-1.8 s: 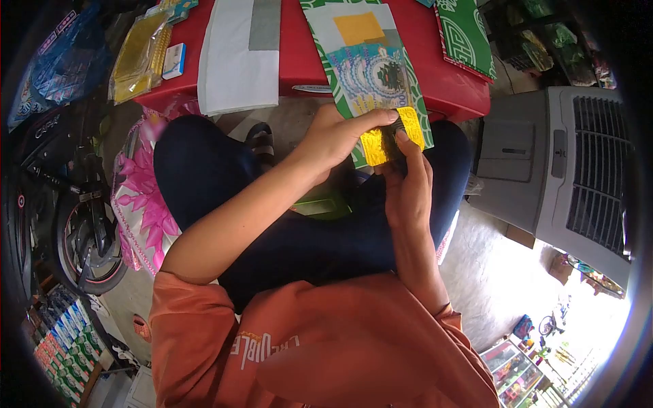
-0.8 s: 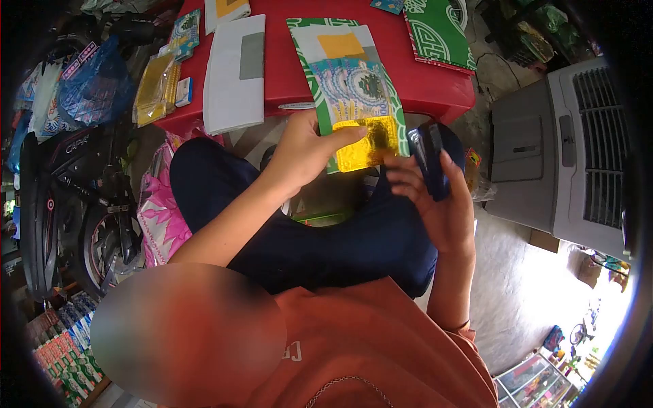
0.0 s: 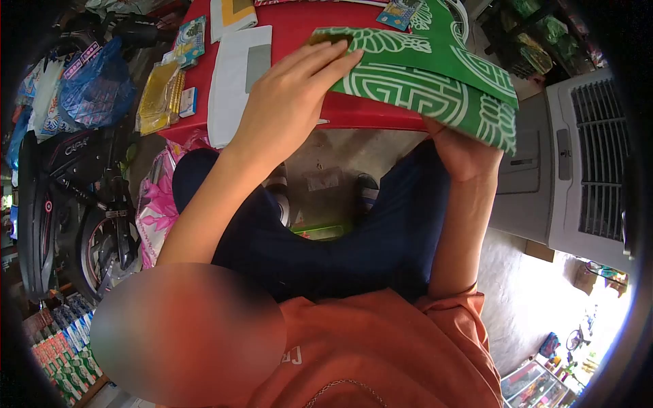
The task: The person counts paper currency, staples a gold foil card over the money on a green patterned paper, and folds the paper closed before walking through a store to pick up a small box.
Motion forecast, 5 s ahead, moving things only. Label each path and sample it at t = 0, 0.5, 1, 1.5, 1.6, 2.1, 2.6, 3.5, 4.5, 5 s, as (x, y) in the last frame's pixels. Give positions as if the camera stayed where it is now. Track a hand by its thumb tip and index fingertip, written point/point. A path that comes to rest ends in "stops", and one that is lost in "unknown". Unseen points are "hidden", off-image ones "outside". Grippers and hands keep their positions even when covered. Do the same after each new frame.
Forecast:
green paper packet with banknotes and gold foil: (418, 82) (390, 83) (376, 78) (376, 78) (373, 74) (374, 84) (371, 87) (376, 82) (370, 89) (367, 93)
blue stapler: (500, 146) (535, 130) (469, 77) (381, 18) (378, 30) (364, 47) (356, 50) (367, 43) (356, 50) (350, 50)
left hand: (319, 83)/(355, 51) (335, 109)/(328, 69) (240, 103)/(258, 121) (331, 88)/(328, 70) (332, 99)/(328, 71) (336, 103)/(328, 69) (332, 107)/(326, 70) (347, 93)/(335, 63) unknown
right hand: (485, 92)/(460, 63) (541, 125)/(527, 111) (477, 72)/(457, 59) (354, 9)/(364, 9) (354, 28)/(361, 20) (347, 49)/(353, 37) (340, 56)/(347, 41) (357, 45)/(365, 36) (340, 55)/(349, 43) (333, 57)/(343, 42)

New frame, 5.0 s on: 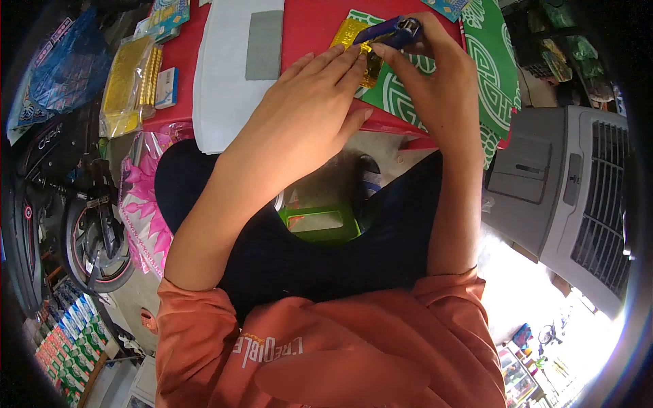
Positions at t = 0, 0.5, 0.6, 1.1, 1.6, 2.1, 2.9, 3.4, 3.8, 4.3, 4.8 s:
green paper packet with banknotes and gold foil: (404, 94) (409, 91) (407, 90) (407, 89) (418, 81) (431, 110) outside outside hidden hidden hidden
blue stapler: (389, 34) (400, 34) (397, 35) (392, 31) (439, 35) (420, 28) hidden hidden (433, 32) stops
folded green patterned paper: (495, 69) (495, 69) (495, 69) (495, 69) (495, 69) (495, 69) (495, 69) (495, 69) (495, 69) (495, 69) (538, 75)
left hand: (367, 111)/(359, 63) (366, 109)/(360, 61) (365, 109)/(359, 61) (370, 113)/(362, 60) (372, 122)/(373, 62) (370, 136)/(378, 113) (316, 7)/outside outside unknown
right hand: (379, 48)/(397, 29) (393, 45)/(406, 30) (390, 48)/(402, 31) (385, 46)/(403, 29) (431, 34)/(456, 31) (435, 29)/(457, 13) (398, 24)/(402, 16) (488, 65)/(502, 43) unknown

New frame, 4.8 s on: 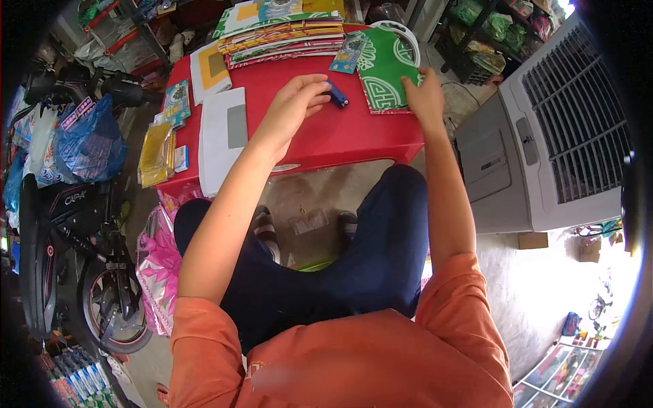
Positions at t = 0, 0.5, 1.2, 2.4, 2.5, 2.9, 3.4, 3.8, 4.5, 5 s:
blue stapler: (336, 94) (336, 94) (326, 90) (309, 73) (305, 67) (309, 78) (335, 125) (337, 120) (348, 140) (278, 124)
folded green patterned paper: (388, 71) (373, 63) (278, 120) (279, 107) (276, 106) (279, 109) (294, 108) (309, 102) (292, 100) (274, 105)
left hand: (321, 82)/(328, 79) (324, 76)/(340, 82) (262, 106)/(265, 101) (334, 166)/(328, 127) (334, 167)/(327, 127) (319, 168)/(308, 124) (315, 166)/(297, 120) (325, 152)/(308, 111) (321, 161)/(304, 119) (289, 179)/(291, 146)
right hand: (403, 76)/(420, 69) (404, 65)/(414, 45) (331, 101)/(341, 88) (315, 80)/(324, 71) (310, 73)/(320, 65) (314, 87)/(326, 78) (347, 137)/(354, 126) (347, 136)/(352, 123) (364, 154)/(367, 136) (295, 129)/(292, 114)

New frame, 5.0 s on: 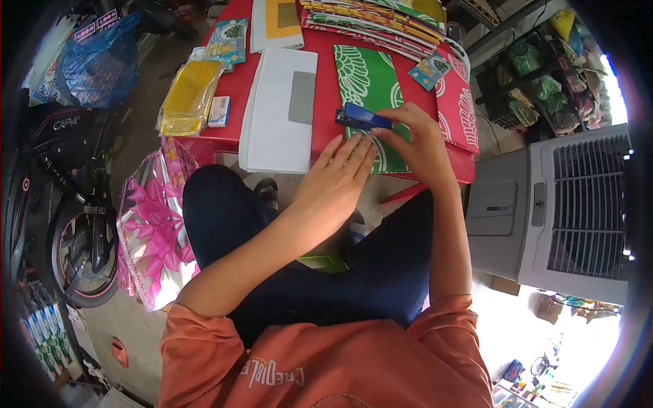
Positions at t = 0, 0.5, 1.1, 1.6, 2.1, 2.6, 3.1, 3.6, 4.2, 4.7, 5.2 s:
blue stapler: (363, 118) (354, 110) (349, 49) (360, 73) (372, 109) (364, 84) (358, 91) (361, 135) (397, 149) (397, 105) (390, 78)
folded green patterned paper: (371, 97) (371, 97) (367, 111) (366, 115) (366, 106) (370, 103) (370, 101) (366, 96) (374, 98) stops
left hand: (355, 182)/(370, 148) (361, 200)/(369, 156) (359, 186)/(364, 155) (358, 180)/(354, 157) (361, 180)/(349, 147) (360, 158)/(342, 124) (360, 78)/(354, 75) (357, 105)/(347, 82) (350, 125)/(346, 107) (364, 170)/(366, 128) (360, 168)/(364, 129)
right hand: (381, 132)/(383, 114) (370, 123)/(372, 107) (351, 57)/(357, 47) (363, 85)/(367, 71) (384, 133)/(385, 114) (372, 104)/(375, 87) (364, 108)/(367, 92) (386, 153)/(382, 136) (414, 173)/(419, 153) (405, 119)/(410, 109) (394, 88)/(399, 77)

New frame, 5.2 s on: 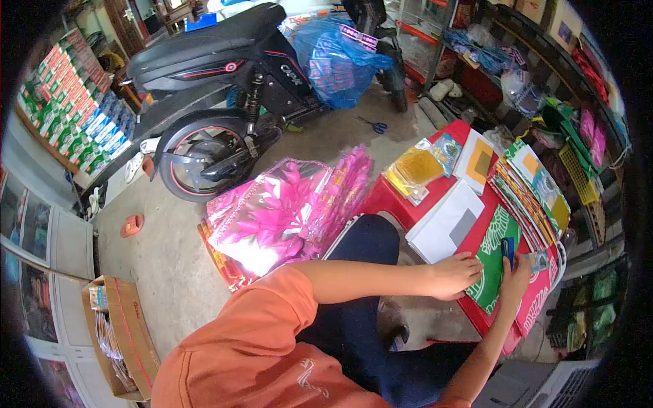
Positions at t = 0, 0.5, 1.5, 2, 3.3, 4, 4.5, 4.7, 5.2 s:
blue stapler: (508, 252) (504, 273) stops
right hand: (509, 259)/(516, 255) (505, 280)/(511, 279) (505, 281)/(510, 280) (504, 288)/(515, 284) unknown

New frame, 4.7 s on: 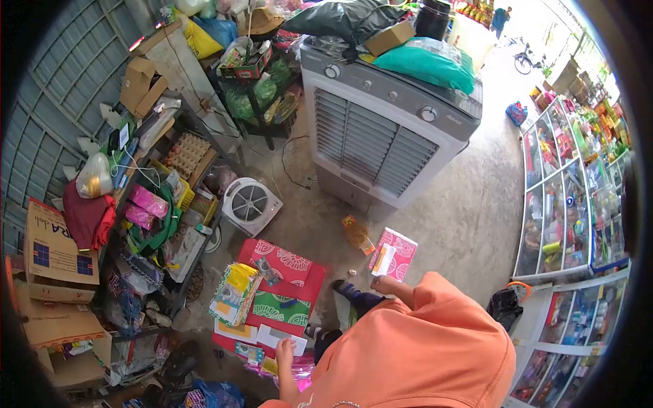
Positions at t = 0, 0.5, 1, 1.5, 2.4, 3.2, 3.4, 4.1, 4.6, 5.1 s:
green plastic stool: (352, 317) (352, 317) (352, 317) (437, 342) (498, 300) hidden hidden hidden hidden hidden
left hand: (288, 339)/(290, 339) (282, 359)/(283, 357) (285, 355)/(287, 354) (329, 324)/(329, 322) (406, 300)/(401, 304) (496, 147)/(493, 150) (492, 158)/(490, 161) (524, 91)/(522, 93) (532, 80)/(531, 82) (532, 70)/(531, 72)
right hand: (370, 287)/(373, 286) (384, 314)/(386, 312) (406, 337)/(404, 337) (434, 364)/(433, 362) (509, 267)/(506, 266) (524, 230)/(521, 234) (540, 188)/(538, 190) (552, 111)/(552, 112) (552, 93)/(552, 95) (540, 75)/(540, 77)

